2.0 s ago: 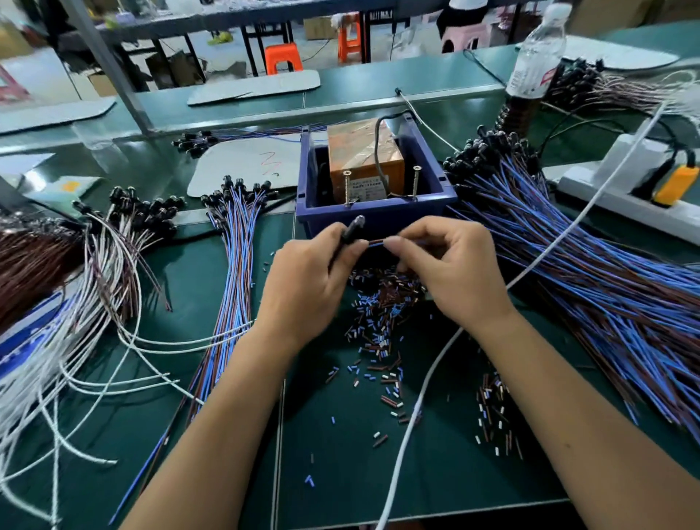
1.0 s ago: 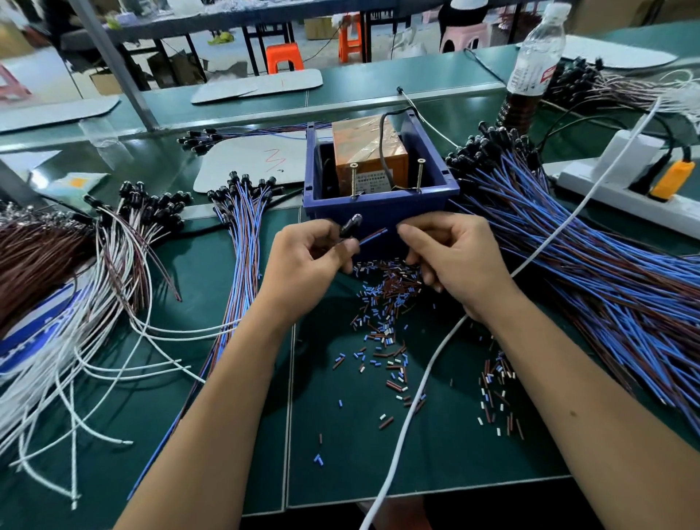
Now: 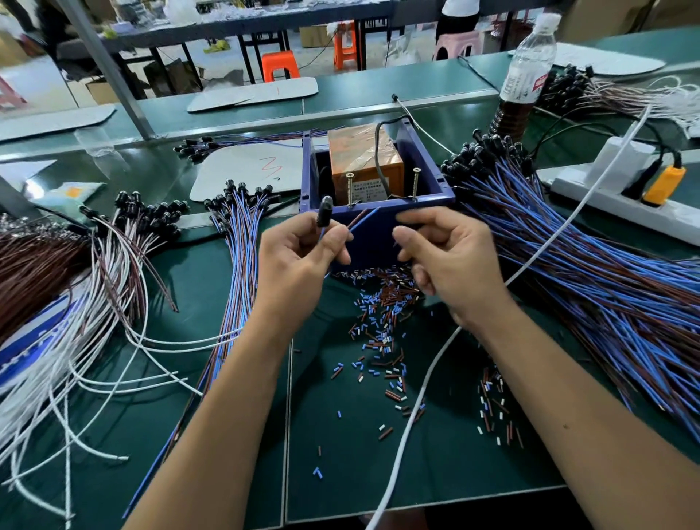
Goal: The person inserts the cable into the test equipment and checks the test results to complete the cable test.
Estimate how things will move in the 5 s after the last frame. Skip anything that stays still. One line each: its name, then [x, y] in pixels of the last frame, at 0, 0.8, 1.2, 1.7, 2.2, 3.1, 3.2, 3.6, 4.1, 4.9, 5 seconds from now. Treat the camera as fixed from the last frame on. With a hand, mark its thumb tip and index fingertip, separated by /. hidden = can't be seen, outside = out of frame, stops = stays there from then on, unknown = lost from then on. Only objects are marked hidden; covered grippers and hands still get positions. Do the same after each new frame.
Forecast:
blue and brown cable with small bulb: [325, 214] [314, 213] [321, 209] [319, 210] [596, 139] [597, 171] [586, 194] hidden hidden hidden hidden
left hand: [341, 230]/[347, 242] [326, 212]/[327, 196] [327, 215]/[341, 205] [328, 214]/[343, 202] [588, 164]/[588, 197] [537, 126]/[556, 125] [525, 137]/[520, 157] [609, 177]/[564, 222] [229, 233]/[203, 246] [217, 245]/[219, 265] [213, 243]/[218, 252]
right hand: [400, 230]/[400, 225] [442, 204]/[436, 192] [440, 203]/[433, 187] [442, 205]/[433, 188] [654, 210]/[652, 193] [674, 214]/[679, 221] [649, 223]/[654, 232] [624, 210]/[629, 217] [281, 308]/[303, 311] [247, 289]/[267, 297] [247, 289]/[269, 299]

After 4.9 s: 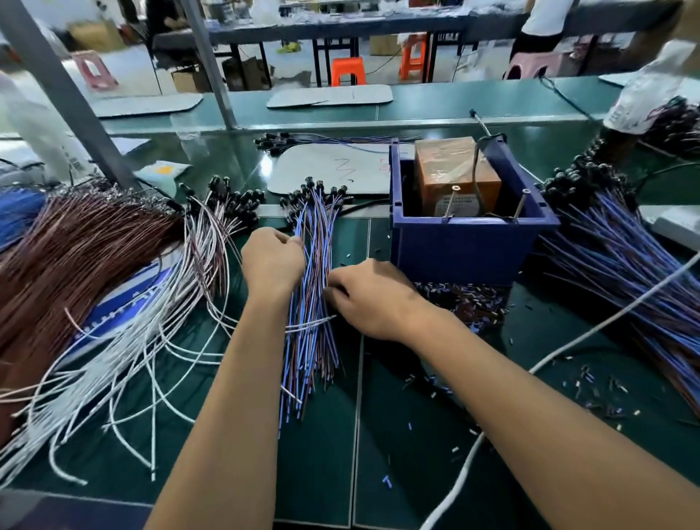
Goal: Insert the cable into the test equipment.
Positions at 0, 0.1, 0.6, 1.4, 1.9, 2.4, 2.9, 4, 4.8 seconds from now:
blue and brown cable with small bulb: [297, 232] [297, 230] [303, 191] [279, 249] [276, 251] [318, 207] [311, 224] [411, 41] [396, 286]
left hand: [295, 237]/[297, 257] [292, 235]/[297, 245] [316, 205]/[297, 204] [283, 225]/[284, 215] [238, 180]/[246, 192] [329, 242]/[338, 246] [305, 207]/[309, 212] [304, 155]/[323, 165] [358, 161]/[373, 191]
right hand: [323, 285]/[340, 296] [323, 285]/[343, 298] [307, 245]/[318, 277] [321, 265]/[352, 293] [341, 272]/[349, 287] [331, 205]/[327, 241] [320, 220]/[317, 252] [436, 53]/[420, 106] [489, 264]/[491, 269]

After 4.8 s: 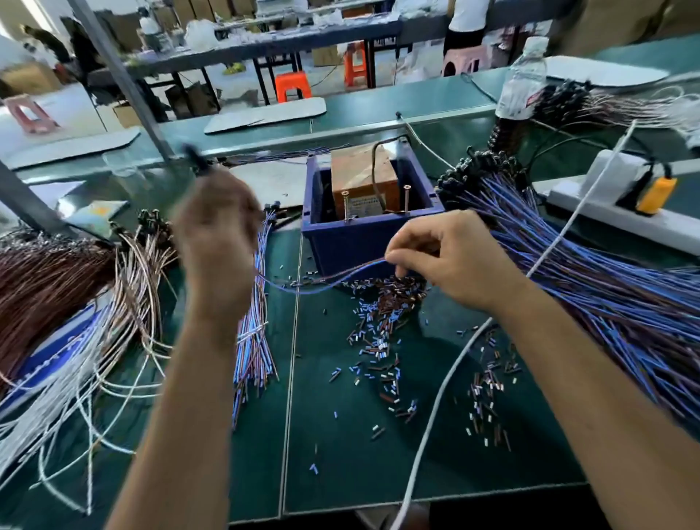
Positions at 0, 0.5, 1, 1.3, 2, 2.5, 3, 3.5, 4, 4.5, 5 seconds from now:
blue and brown cable with small bulb: [301, 290] [382, 253] [388, 268] [385, 259] [347, 247] [384, 270] [291, 261] [306, 266] [304, 268] [299, 268] [313, 254]
left hand: [239, 183]/[257, 208] [379, 257]/[371, 284] [380, 269]/[381, 273] [378, 266]/[380, 277] [354, 248]/[359, 270] [361, 243]/[366, 248] [313, 234]/[321, 226] [331, 237]/[335, 219] [328, 238]/[335, 222] [325, 240]/[333, 226] [345, 225]/[356, 212]
right hand: [389, 255]/[391, 260] [387, 267]/[396, 271] [403, 255]/[404, 264] [402, 253]/[402, 267] [396, 258]/[394, 255] [397, 244]/[392, 252] [440, 217]/[435, 236] [432, 212]/[423, 209] [427, 214]/[418, 207] [425, 215]/[417, 208] [463, 217]/[453, 209]

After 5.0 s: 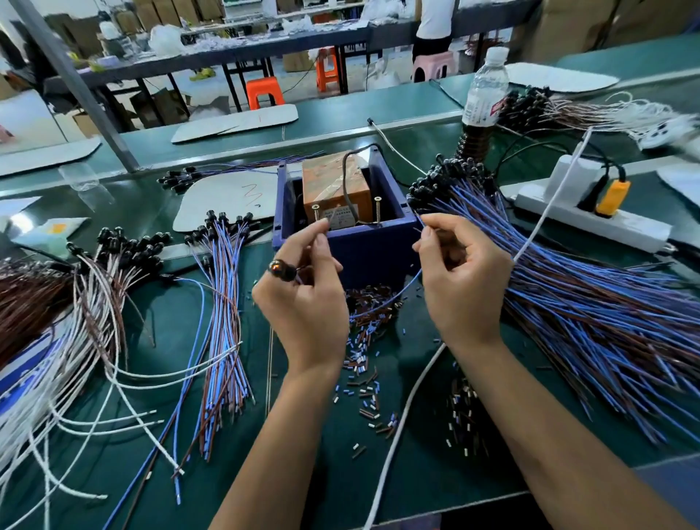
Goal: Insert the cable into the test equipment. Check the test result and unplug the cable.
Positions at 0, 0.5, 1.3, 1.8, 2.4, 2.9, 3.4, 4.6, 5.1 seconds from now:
blue and brown cable with small bulb: [284, 271] [573, 195] [552, 211] hidden hidden hidden hidden hidden hidden
blue and brown cable with small bulb: hidden hidden hidden hidden hidden [191, 267] [178, 249] [376, 261] [344, 278]
left hand: [316, 240]/[327, 227] [631, 232]/[646, 230] [496, 156]/[513, 159] [523, 188]/[480, 228] [207, 255]/[197, 265] [180, 277]/[191, 283] [164, 234]/[152, 234] [361, 268]/[374, 245] [333, 261]/[322, 288]
right hand: [433, 227]/[423, 220] outside [596, 231]/[593, 239] [563, 245]/[566, 229] [265, 328]/[258, 329] [225, 282]/[215, 286] [197, 283]/[205, 271] [364, 270]/[362, 283] [359, 265]/[360, 272]

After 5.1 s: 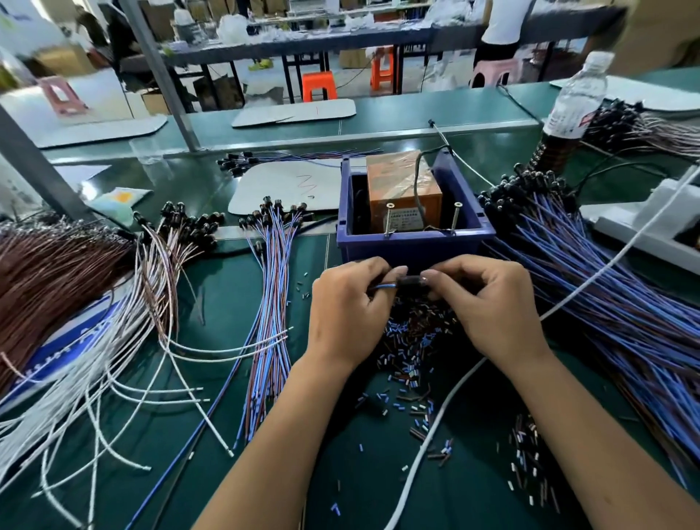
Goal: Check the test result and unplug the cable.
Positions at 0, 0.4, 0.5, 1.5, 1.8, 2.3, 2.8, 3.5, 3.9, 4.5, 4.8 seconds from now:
blue and brown cable with small bulb: [406, 284] [413, 284] [411, 281] [389, 254] [414, 267] [327, 274] [348, 274] [339, 276] [379, 262] outside outside
left hand: [397, 265]/[380, 291] [396, 289]/[407, 283] [392, 293]/[410, 286] [388, 260]/[395, 269] [406, 273]/[417, 275] [346, 240]/[350, 231] [372, 246]/[376, 231] [362, 246]/[375, 236] [411, 229]/[424, 224] outside outside
right hand: [425, 272]/[425, 280] [427, 272]/[430, 283] [431, 270]/[432, 284] [456, 248]/[458, 246] [423, 266]/[422, 259] [481, 237]/[474, 243] [472, 222]/[462, 223] [473, 225]/[462, 226] [511, 231]/[498, 235] outside outside

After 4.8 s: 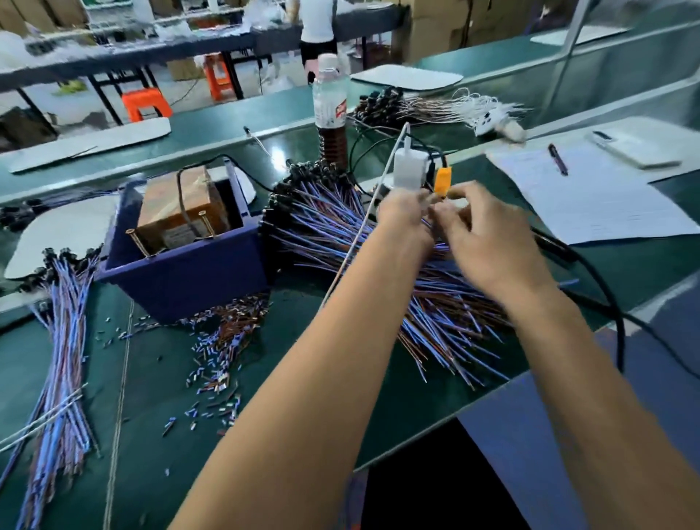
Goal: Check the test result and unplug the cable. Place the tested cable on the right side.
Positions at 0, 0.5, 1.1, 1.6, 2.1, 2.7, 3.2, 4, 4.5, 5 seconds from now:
blue and brown cable with small bulb: [431, 214] [370, 213] hidden hidden hidden hidden hidden hidden hidden hidden
blue and brown cable with small bulb: hidden hidden hidden hidden [14, 349] outside outside [210, 283] [199, 287] [186, 284]
left hand: [424, 200]/[434, 189] [321, 139]/[315, 183] [119, 207]/[128, 265] [54, 336]/[44, 339] [3, 334]/[4, 328] outside outside [189, 291]/[200, 265] [182, 295]/[187, 296] [183, 298]/[192, 310]
right hand: [437, 202]/[444, 194] [388, 223]/[397, 227] [204, 286]/[217, 286] [64, 343]/[58, 353] [55, 319]/[71, 328] outside [20, 310]/[32, 333] [210, 294]/[209, 302] [207, 286]/[215, 300] [201, 287]/[218, 300]

